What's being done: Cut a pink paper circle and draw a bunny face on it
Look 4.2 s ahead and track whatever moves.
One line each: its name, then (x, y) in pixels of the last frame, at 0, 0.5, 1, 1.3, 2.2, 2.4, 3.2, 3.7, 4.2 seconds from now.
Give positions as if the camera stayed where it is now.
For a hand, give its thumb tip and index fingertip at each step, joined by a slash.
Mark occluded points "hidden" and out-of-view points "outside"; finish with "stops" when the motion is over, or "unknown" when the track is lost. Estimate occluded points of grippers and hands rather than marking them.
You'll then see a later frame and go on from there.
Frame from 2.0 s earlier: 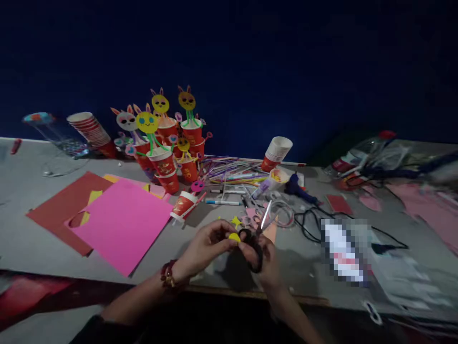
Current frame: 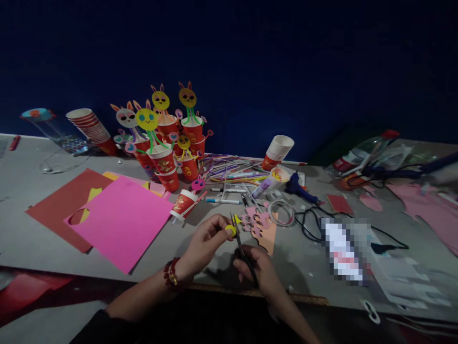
black-handled scissors: (242, 251) (247, 249) (256, 238) (258, 237) (252, 236) (252, 237) (240, 253) stops
small yellow paper circle: (230, 230) (230, 230) (236, 240) (238, 240) (233, 240) (232, 237) (228, 232) stops
left hand: (235, 229)/(228, 234) (235, 229)/(228, 233) (241, 240)/(235, 244) (235, 242)/(236, 237) (231, 236)/(229, 240) (233, 238)/(230, 240) (232, 230)/(226, 234) stops
right hand: (229, 261)/(241, 267) (232, 256)/(243, 267) (237, 242)/(243, 245) (240, 237)/(243, 246) (233, 242)/(239, 244) (234, 241)/(242, 246) (228, 261)/(233, 267) (226, 263)/(236, 270) (227, 264)/(241, 273)

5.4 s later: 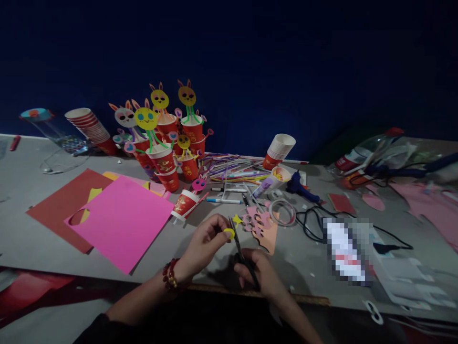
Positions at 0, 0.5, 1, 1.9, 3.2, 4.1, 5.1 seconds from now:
small yellow paper circle: (229, 232) (228, 232) (228, 231) (225, 231) (222, 247) (231, 252) (232, 248)
left hand: (234, 231)/(227, 235) (233, 229)/(227, 233) (232, 229)/(227, 233) (228, 232)/(227, 225) (223, 253)/(224, 241) (230, 258)/(233, 251) (228, 251)/(227, 242)
right hand: (229, 264)/(240, 274) (228, 264)/(238, 271) (227, 262)/(239, 272) (250, 262)/(256, 263) (250, 256)/(249, 247) (241, 254)/(246, 256) (239, 247)/(242, 256)

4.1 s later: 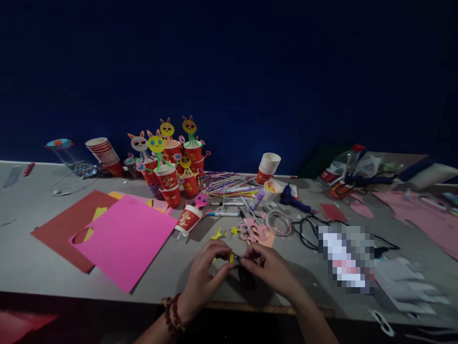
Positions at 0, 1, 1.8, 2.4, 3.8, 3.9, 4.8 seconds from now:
small yellow paper circle: (232, 258) (232, 253) (232, 257) (232, 253) (227, 240) stops
left hand: (230, 262)/(233, 254) (228, 254)/(227, 247) (233, 256)/(234, 254) (230, 251)/(228, 250) (226, 240)/(221, 244) stops
right hand: (241, 261)/(247, 263) (238, 252)/(242, 262) (233, 250)/(235, 262) (239, 250)/(241, 263) (256, 273)/(251, 262) (257, 273)/(251, 262) (243, 280)/(242, 278)

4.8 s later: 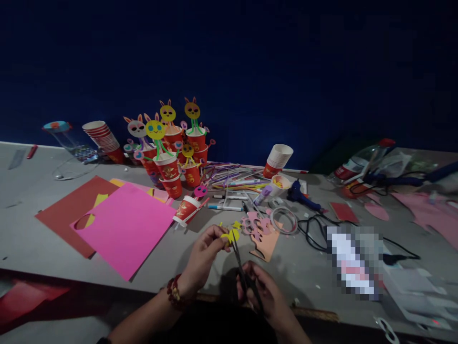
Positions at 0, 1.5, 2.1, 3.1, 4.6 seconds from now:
black-handled scissors: (243, 271) (243, 266) (243, 266) (243, 266) (249, 282)
right hand: (243, 284)/(243, 278) (243, 277)/(245, 276) (245, 277)/(248, 278) (243, 275)/(247, 280) (258, 292)/(248, 295)

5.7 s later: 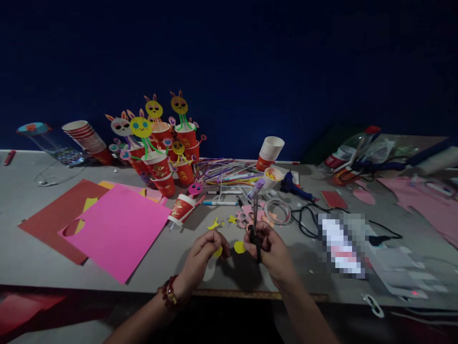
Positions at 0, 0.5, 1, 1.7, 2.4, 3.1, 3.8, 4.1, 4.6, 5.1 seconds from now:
black-handled scissors: (255, 232) (245, 237) (251, 252) (236, 257) (235, 256) (236, 255) (239, 259) stops
small yellow paper circle: (218, 252) (235, 256) (228, 240) (226, 231) (226, 229) (226, 230) (226, 237) stops
small yellow paper circle: (240, 247) (238, 257) hidden hidden hidden hidden hidden hidden hidden hidden
left hand: (222, 241)/(220, 250) (238, 249)/(232, 253) (231, 239)/(223, 242) (229, 230)/(222, 238) (227, 228)/(221, 236) (227, 229)/(222, 237) (229, 236)/(220, 240) stops
right hand: (240, 244)/(253, 235) (235, 253)/(246, 239) (244, 257)/(247, 256) (233, 263)/(234, 265) (230, 261)/(235, 265) (228, 263)/(237, 266) (238, 268)/(240, 270) stops

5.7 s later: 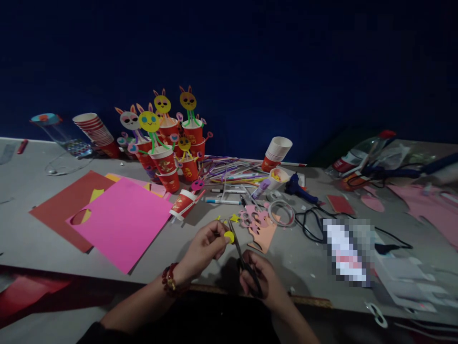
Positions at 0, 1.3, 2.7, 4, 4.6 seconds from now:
black-handled scissors: (243, 260) (270, 261) (271, 274) stops
small yellow paper circle: (229, 237) (221, 243) (213, 248) stops
white marker with blue cap: (223, 202) (223, 202) (223, 202) (245, 242) (248, 242)
red paper cup with pink bunny face: (182, 204) (182, 204) (182, 204) (188, 207) (190, 211)
left hand: (233, 236)/(223, 239) (217, 241)/(217, 241) (205, 250)/(229, 240) (185, 212)/(182, 197) (190, 220)/(181, 199)
right hand: (241, 268)/(244, 273) (282, 273)/(280, 260) (232, 217)/(229, 216) (250, 242)/(248, 243) (251, 243)/(251, 240)

